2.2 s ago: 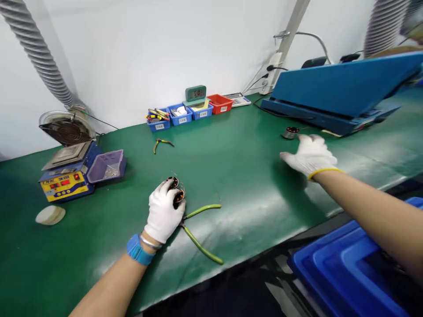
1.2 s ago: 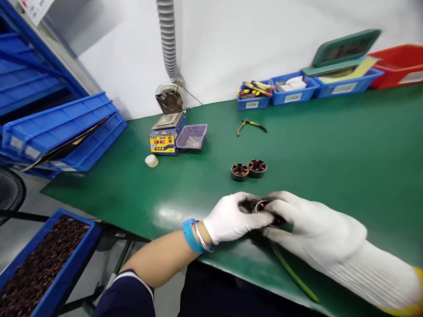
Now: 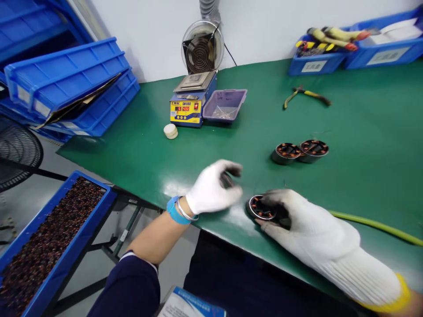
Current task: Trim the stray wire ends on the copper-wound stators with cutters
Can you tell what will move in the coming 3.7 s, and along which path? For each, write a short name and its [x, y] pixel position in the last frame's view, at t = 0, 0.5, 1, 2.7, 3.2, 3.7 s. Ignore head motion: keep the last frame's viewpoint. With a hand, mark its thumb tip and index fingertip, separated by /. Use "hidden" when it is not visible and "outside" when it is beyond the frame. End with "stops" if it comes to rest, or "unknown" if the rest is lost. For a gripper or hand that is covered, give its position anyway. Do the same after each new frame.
copper-wound stator: [262, 209] [264, 213] [263, 210] [274, 221] [277, 225] [278, 228]
green-handled cutters: [354, 222] [354, 222] [354, 222] [354, 222] [340, 215] [333, 212]
left hand: [242, 188]/[245, 172] [261, 201]/[248, 199] [265, 209]/[231, 169] [289, 226]/[244, 170] [297, 246]/[253, 179] [292, 226]/[260, 176]
right hand: [262, 213]/[262, 203] [260, 217]/[260, 209] [285, 205]/[266, 186] [280, 226]/[272, 210] unknown

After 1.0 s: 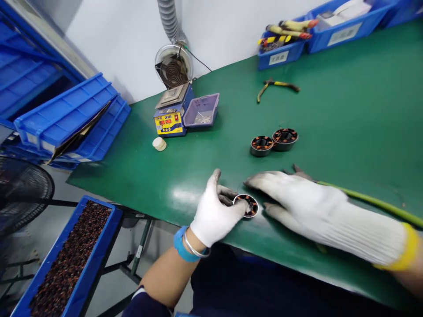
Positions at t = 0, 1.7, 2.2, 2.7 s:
copper-wound stator: [245, 206] [252, 216] [257, 219] [257, 222]
green-handled cutters: [340, 194] [340, 194] [326, 196] [314, 197]
left hand: [248, 205]/[215, 172] [265, 219]/[226, 170] [279, 237]/[237, 177] [269, 217]/[242, 173]
right hand: [268, 198]/[249, 182] [262, 220]/[259, 204] unknown

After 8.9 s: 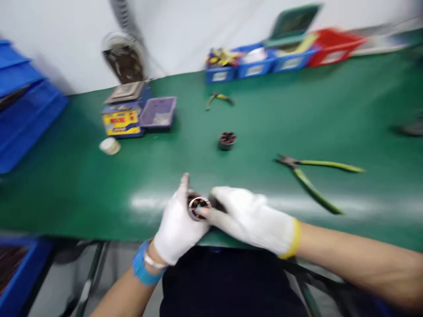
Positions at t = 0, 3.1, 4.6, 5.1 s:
left hand: [212, 214]/[188, 174] [211, 227]/[197, 184] [210, 210]/[208, 205] [201, 210]/[202, 199]
right hand: [207, 208]/[217, 210] [210, 208]/[204, 190] unknown

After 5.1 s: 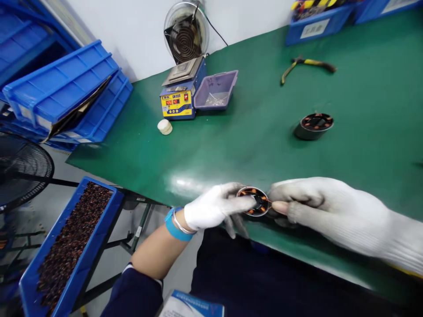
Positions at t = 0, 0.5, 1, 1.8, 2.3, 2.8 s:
copper-wound stator: [253, 203] [263, 224] [259, 223] [250, 200] [241, 197] [241, 198]
left hand: [257, 201]/[254, 190] [274, 205]/[255, 218] [259, 197]/[259, 213] [264, 216]/[258, 190] [252, 211]/[249, 184] [242, 195]/[233, 189]
right hand: [264, 203]/[285, 221] [282, 221]/[310, 240] [270, 214]/[290, 230] [278, 192]/[286, 203] unknown

